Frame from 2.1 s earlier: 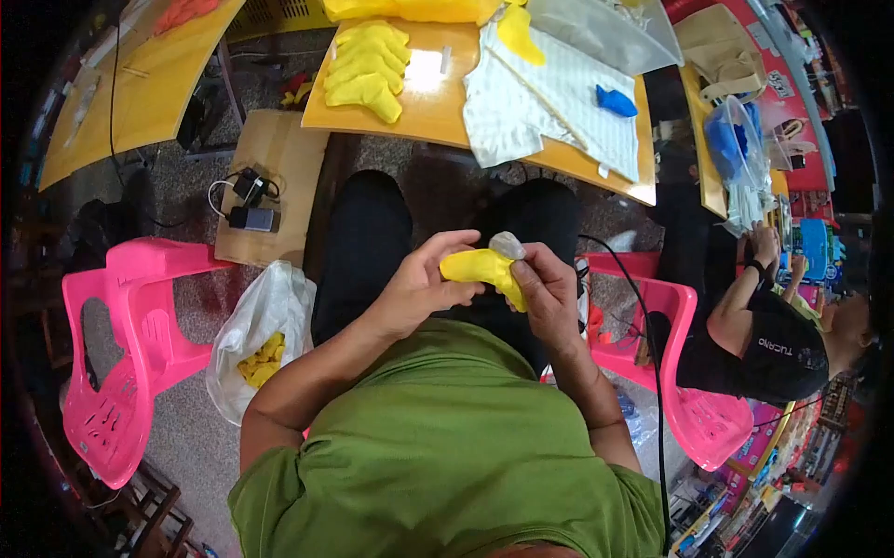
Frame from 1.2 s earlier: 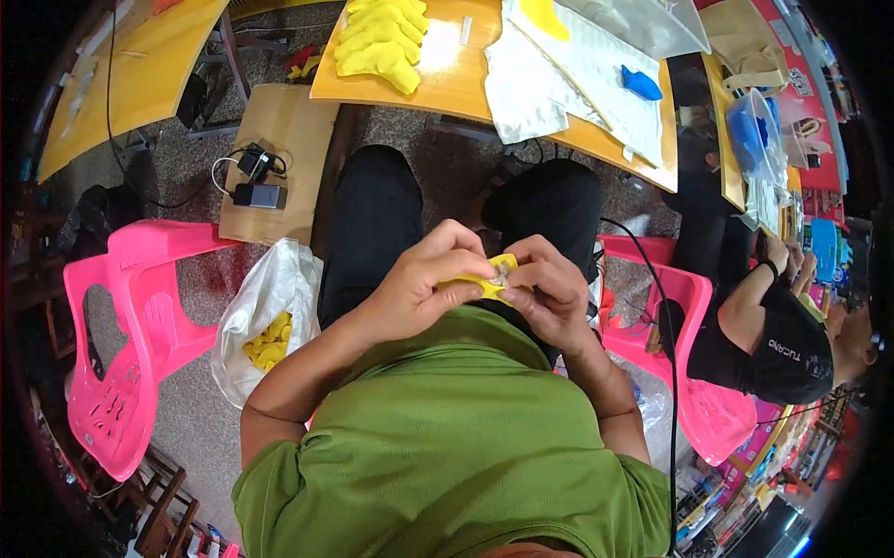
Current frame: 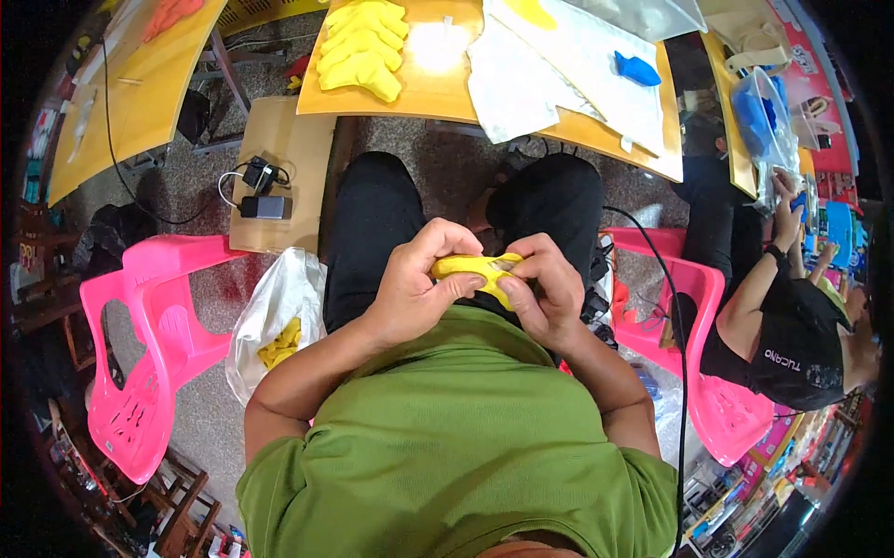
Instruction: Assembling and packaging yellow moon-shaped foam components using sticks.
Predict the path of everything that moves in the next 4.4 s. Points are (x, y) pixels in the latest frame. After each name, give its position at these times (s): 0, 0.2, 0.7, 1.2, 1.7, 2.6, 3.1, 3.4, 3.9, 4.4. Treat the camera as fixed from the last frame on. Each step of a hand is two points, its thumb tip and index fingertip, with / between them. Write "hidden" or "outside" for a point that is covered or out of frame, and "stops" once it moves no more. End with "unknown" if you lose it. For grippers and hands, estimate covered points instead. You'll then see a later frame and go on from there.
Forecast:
stuffed yellow moon-shaped piece: (481, 271) (484, 265) (559, 267) (492, 263) (480, 256) (471, 261) (537, 235) (510, 251) (464, 257) (477, 269)
small gray filling pouch: (504, 264) hidden hidden hidden (499, 256) (487, 265) (582, 249) (544, 263) (482, 257) (492, 267)
left hand: (482, 280)/(474, 247) (483, 274)/(476, 233) (471, 300)/(487, 232) (484, 262)/(486, 234) (487, 257)/(476, 247) (473, 257)/(473, 234) (420, 206)/(441, 189) (471, 255)/(482, 222) (461, 268)/(473, 246) (474, 274)/(486, 253)
right hand: (498, 278)/(510, 270) (492, 285)/(492, 259) (534, 287)/(537, 265) (503, 272)/(493, 267) (491, 279)/(497, 258) (479, 282)/(480, 262) (553, 275)/(556, 248) (518, 282)/(525, 271) (493, 284)/(507, 263) (506, 273)/(511, 270)

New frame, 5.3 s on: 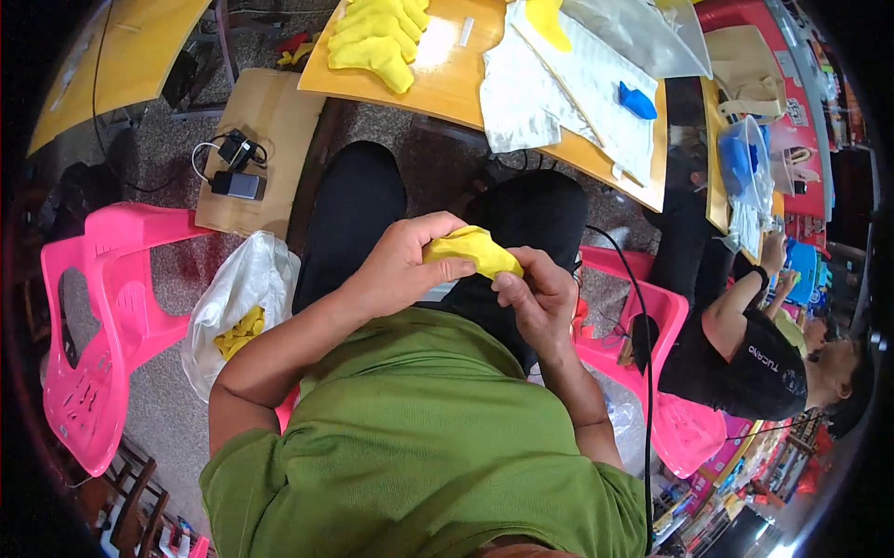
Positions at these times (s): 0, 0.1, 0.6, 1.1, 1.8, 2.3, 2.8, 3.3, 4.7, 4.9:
stuffed yellow moon-shaped piece: (475, 251) (475, 252) (480, 253) (487, 259) (502, 258) (490, 262) (488, 249) (310, 65) (371, 33) (380, 41)
left hand: (474, 261)/(473, 245) (472, 267)/(468, 249) (469, 268)/(465, 243) (475, 275)/(476, 252) (478, 287)/(484, 225) (486, 273)/(501, 231) (478, 230)/(472, 225) (386, 72)/(385, 39) (376, 65)/(375, 55) (369, 85)/(374, 64)
right hand: (495, 277)/(498, 261) (491, 277)/(496, 259) (501, 271)/(496, 254) (509, 257)/(517, 252) (529, 258)/(537, 263) (508, 267)/(524, 261) (495, 233)/(496, 232) (481, 206)/(479, 202) (411, 76)/(424, 67) (427, 82)/(439, 76)

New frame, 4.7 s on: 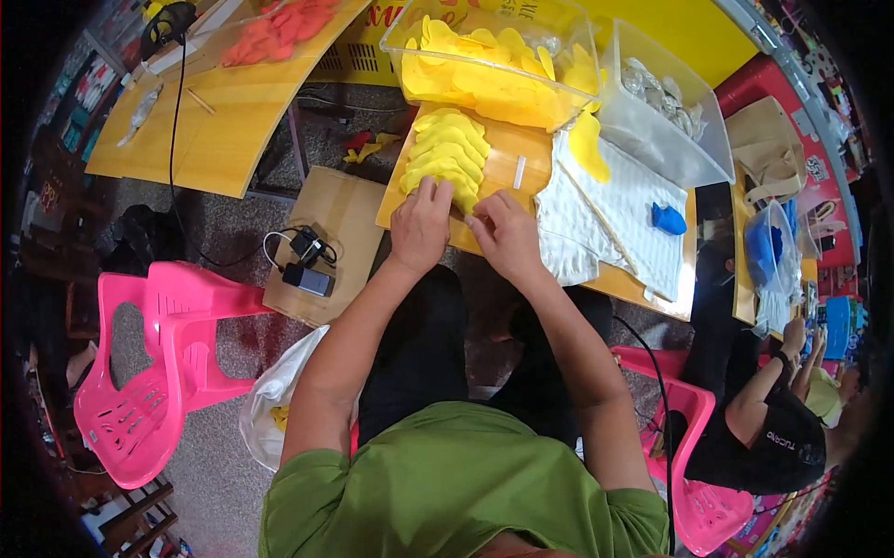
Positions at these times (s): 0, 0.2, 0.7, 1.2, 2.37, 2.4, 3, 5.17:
bunch of gray filling pouches: hidden hidden hidden hidden (671, 101) (671, 104) (621, 171) (621, 171)
left hand: (442, 206)/(442, 197) (437, 227)/(441, 209) (506, 240)/(514, 229) (534, 236)/(536, 204) (533, 234)/(529, 210) (534, 234)/(529, 210) (539, 236)/(533, 215) (513, 198)/(513, 174)
right hand: (473, 220)/(483, 212) (486, 227)/(496, 221) (648, 136)/(646, 140) (654, 82)/(649, 79) (683, 87)/(685, 101) (689, 97)/(691, 112) (652, 121)/(657, 128) (569, 176)/(570, 163)

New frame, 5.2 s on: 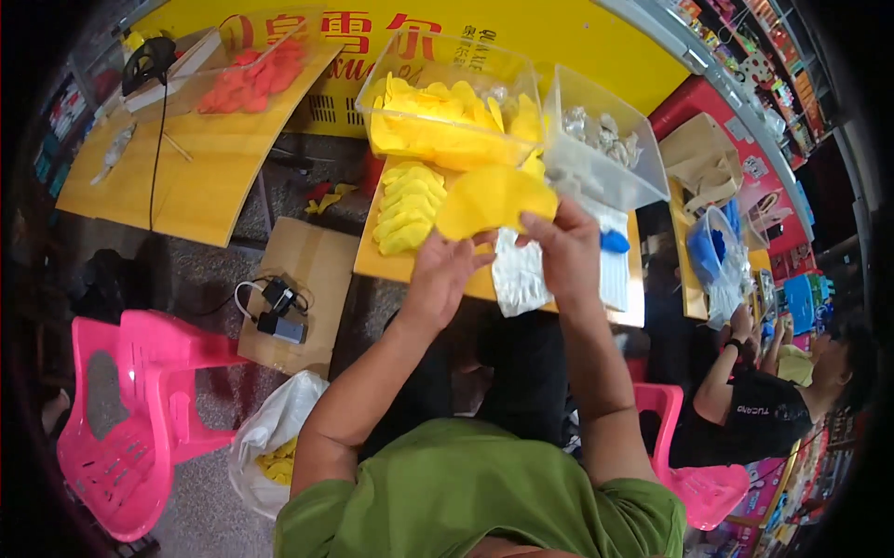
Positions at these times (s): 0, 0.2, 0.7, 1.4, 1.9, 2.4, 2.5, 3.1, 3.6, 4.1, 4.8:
flat yellow moon-shaped piece: (496, 198) (468, 292) (469, 356) (494, 240) stops
yellow moon-shaped fabric shell: hidden hidden (472, 331) (453, 341) (464, 336) (471, 338) (479, 338) (473, 341) (467, 348) (469, 337) (466, 357)
left hand: (477, 238)/(474, 217) (458, 298)/(455, 288) (465, 363)/(450, 344) (446, 324)/(443, 317) (450, 339)/(434, 328) (473, 352)/(465, 354) (475, 353)/(468, 356) (461, 355)/(458, 358) (460, 352)/(455, 353) (456, 349)/(454, 346) (460, 356)/(464, 343)
right hand: (522, 215)/(522, 205) (522, 301)/(512, 282) (500, 360)/(507, 361) (521, 243)/(525, 240) (484, 345)/(484, 348) (478, 365)/(487, 368) (477, 366)/(486, 369) (475, 370)/(484, 373) (482, 356)/(480, 365) (471, 365)/(481, 362) (471, 381)/(484, 379)

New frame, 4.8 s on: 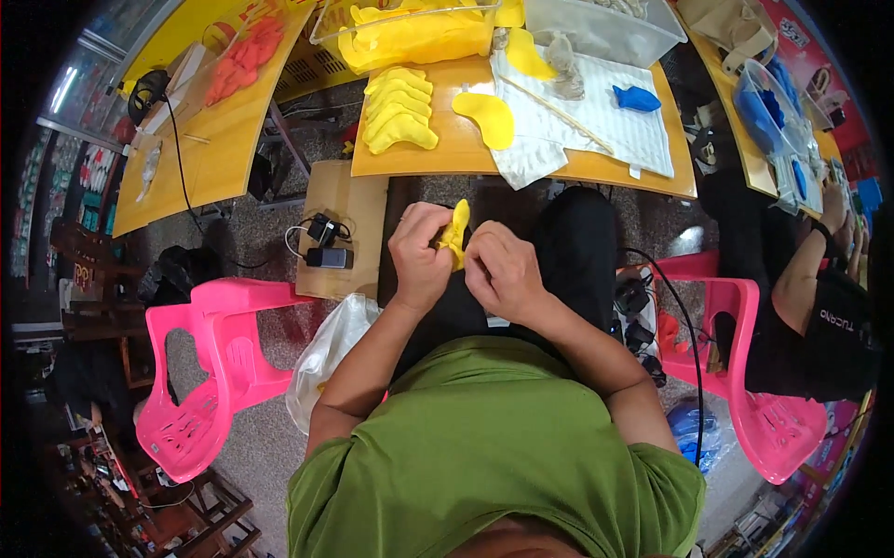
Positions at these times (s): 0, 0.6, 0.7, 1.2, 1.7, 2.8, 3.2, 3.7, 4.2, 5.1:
yellow moon-shaped fabric shell: (455, 234) (478, 266) (472, 274) (457, 257) (440, 271) (445, 238) (464, 234) (462, 251) (456, 262) (459, 270)
left hand: (454, 236)/(451, 219) (466, 247)/(481, 251) (474, 272)/(487, 273) (455, 254)/(455, 243) (421, 258)/(439, 254) (438, 233)/(439, 226) (455, 250)/(446, 244) (455, 248)/(463, 234) (460, 265)/(458, 258) (447, 264)/(458, 261)
right hand: (464, 261)/(476, 256) (480, 233)/(490, 232) (475, 243)/(485, 242) (476, 248)/(481, 244) (460, 265)/(468, 250) (465, 276)/(467, 280) (471, 261)/(472, 247) (469, 279)/(475, 273) (471, 264)/(477, 260) (473, 270)/(478, 258)

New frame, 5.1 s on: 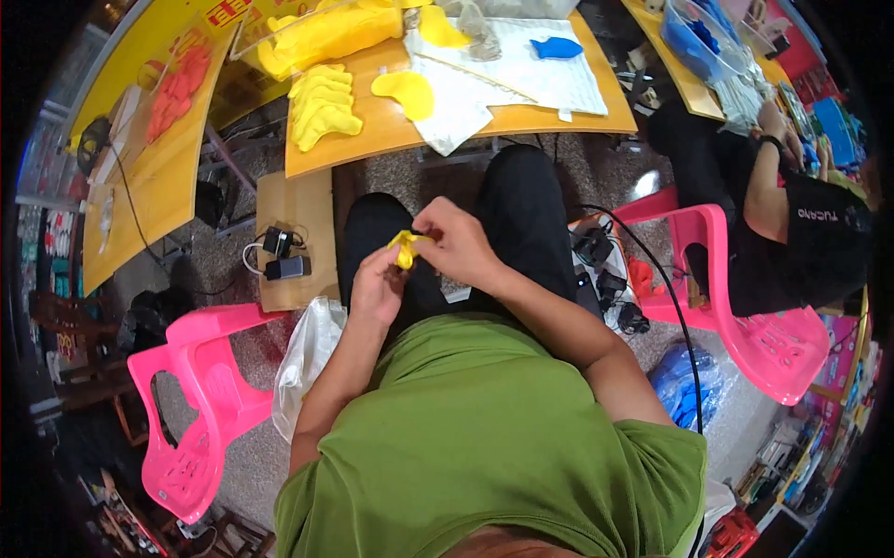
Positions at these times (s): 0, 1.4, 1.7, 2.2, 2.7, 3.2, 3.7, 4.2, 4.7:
yellow moon-shaped fabric shell: (405, 247) (415, 257) (403, 270) (410, 312) (406, 288) (406, 248) (340, 164) (333, 158) (401, 145)
long wooden stick: (476, 75) (476, 75) (476, 75) (476, 75) (476, 75) (476, 75) (476, 75) (464, 77) (424, 98)
left hand: (393, 244)/(404, 239) (409, 255)/(405, 252) (383, 242)/(394, 242) (403, 331)/(401, 325) (397, 303)/(392, 296) (426, 281)/(428, 266) (346, 178)/(357, 167) (345, 163)/(357, 156) (415, 165)/(425, 158)
right hand: (419, 244)/(422, 231) (430, 242)/(435, 245) (431, 252)/(442, 256) (440, 280)/(448, 282) (429, 262)/(434, 259) (414, 245)/(418, 245) (499, 74)/(505, 69) (499, 92)/(503, 89) (427, 160)/(422, 160)

